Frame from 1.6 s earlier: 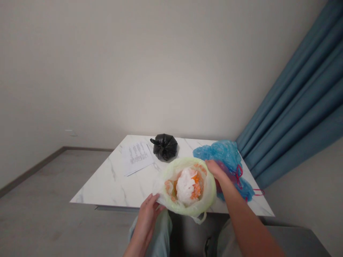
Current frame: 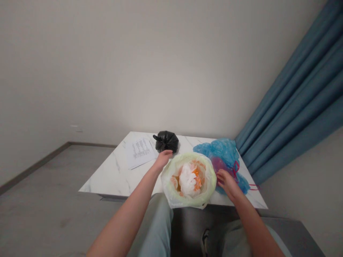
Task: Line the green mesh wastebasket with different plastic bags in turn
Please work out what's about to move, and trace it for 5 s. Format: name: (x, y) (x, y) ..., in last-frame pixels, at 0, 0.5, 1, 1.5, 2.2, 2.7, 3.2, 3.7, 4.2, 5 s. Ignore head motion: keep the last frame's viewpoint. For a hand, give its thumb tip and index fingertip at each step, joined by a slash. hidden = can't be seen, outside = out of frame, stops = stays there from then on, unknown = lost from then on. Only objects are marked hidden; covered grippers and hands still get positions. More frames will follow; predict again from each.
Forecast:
white plastic bag with orange print: (189, 180) (188, 181) (191, 183) (190, 178) (192, 179) (192, 179) (191, 181) (188, 181) (188, 181) (185, 185)
left hand: (173, 156)/(173, 154) (180, 150)/(181, 154) unknown
right hand: (220, 171)/(217, 171) (209, 185)/(208, 187) (211, 183)/(213, 186) (215, 170)/(214, 177) (212, 160)/(209, 165) (211, 163)/(211, 164) (210, 162)/(209, 159) (209, 163)/(208, 162) unknown

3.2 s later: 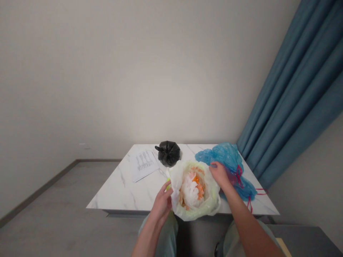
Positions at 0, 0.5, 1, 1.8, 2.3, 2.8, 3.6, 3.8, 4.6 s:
white plastic bag with orange print: (193, 189) (190, 189) (191, 189) (187, 194) (188, 191) (187, 190) (192, 182) stops
left hand: (176, 188)/(174, 182) (168, 177)/(166, 172) (174, 204)/(176, 204) (175, 205)/(177, 213) (163, 195)/(166, 212) (172, 169)/(173, 172) (162, 167)/(166, 167) (161, 166)/(163, 163) (170, 172)/(171, 163)

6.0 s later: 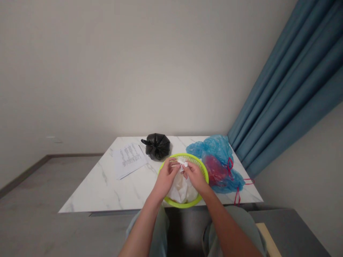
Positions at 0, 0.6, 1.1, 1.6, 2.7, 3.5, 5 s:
white plastic bag with orange print: (182, 185) (183, 185) (183, 183) (181, 182) (182, 176) (184, 177) (116, 181)
left hand: (180, 167)/(179, 162) (185, 175)/(183, 168) (180, 169)/(182, 169) unknown
right hand: (183, 165)/(183, 171) (185, 164)/(185, 166) (186, 174)/(184, 173) (190, 175)/(184, 173) (209, 167)/(206, 171) (207, 169)/(203, 168) (234, 182)/(237, 174)

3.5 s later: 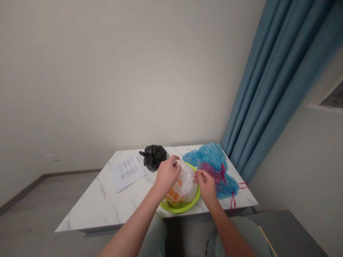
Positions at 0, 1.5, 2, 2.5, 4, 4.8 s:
green mesh wastebasket: (179, 189) (179, 189) (179, 189) (179, 187) (185, 197) (189, 201)
white plastic bag with orange print: (180, 183) (115, 194) stops
blue drawstring bag with red contents: (219, 180) (219, 180) hidden hidden (183, 194) (181, 200)
left hand: (176, 165)/(179, 159) (131, 192)/(125, 186) (156, 201)/(151, 194) (165, 200)/(153, 189) (168, 208)/(166, 195) (171, 214)/(171, 200)
right hand: (197, 173)/(195, 173) (228, 185)/(230, 178) unknown

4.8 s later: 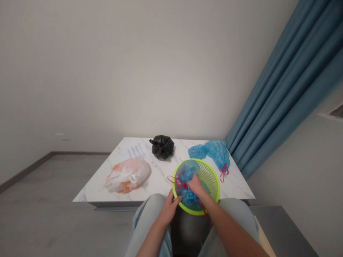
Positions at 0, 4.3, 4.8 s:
green mesh wastebasket: (196, 186) (193, 182) (189, 178)
blue drawstring bag with red contents: (190, 185) (187, 175) (190, 178)
left hand: (181, 195)/(180, 184) (173, 183)/(175, 176) (177, 186)/(170, 175)
right hand: (183, 176)/(183, 173) (189, 171)/(189, 164) (197, 168)/(198, 165)

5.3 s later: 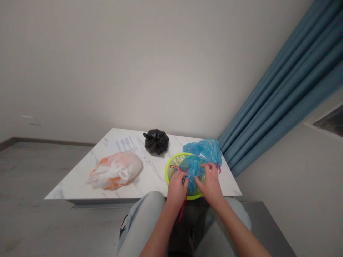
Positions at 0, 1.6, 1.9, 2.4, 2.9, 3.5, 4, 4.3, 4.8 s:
blue drawstring bag with red contents: (190, 174) (192, 175) (193, 174) (188, 175) (189, 178) (188, 177) (187, 181) (182, 185) (188, 176)
left hand: (187, 178)/(190, 178) (184, 178)/(186, 177) (193, 181)/(193, 182) (169, 175)/(169, 173) (164, 177)/(166, 175) (157, 173)/(157, 179) (171, 182)/(171, 173) (170, 177)/(170, 182) (165, 164)/(163, 165)
right hand: (196, 176)/(200, 167) (201, 176)/(197, 180) (192, 184)/(191, 178) (202, 176)/(199, 173) (210, 169)/(207, 171) (216, 170)/(215, 169) (215, 165)/(209, 165) (192, 176)/(189, 176) (212, 161)/(209, 165)

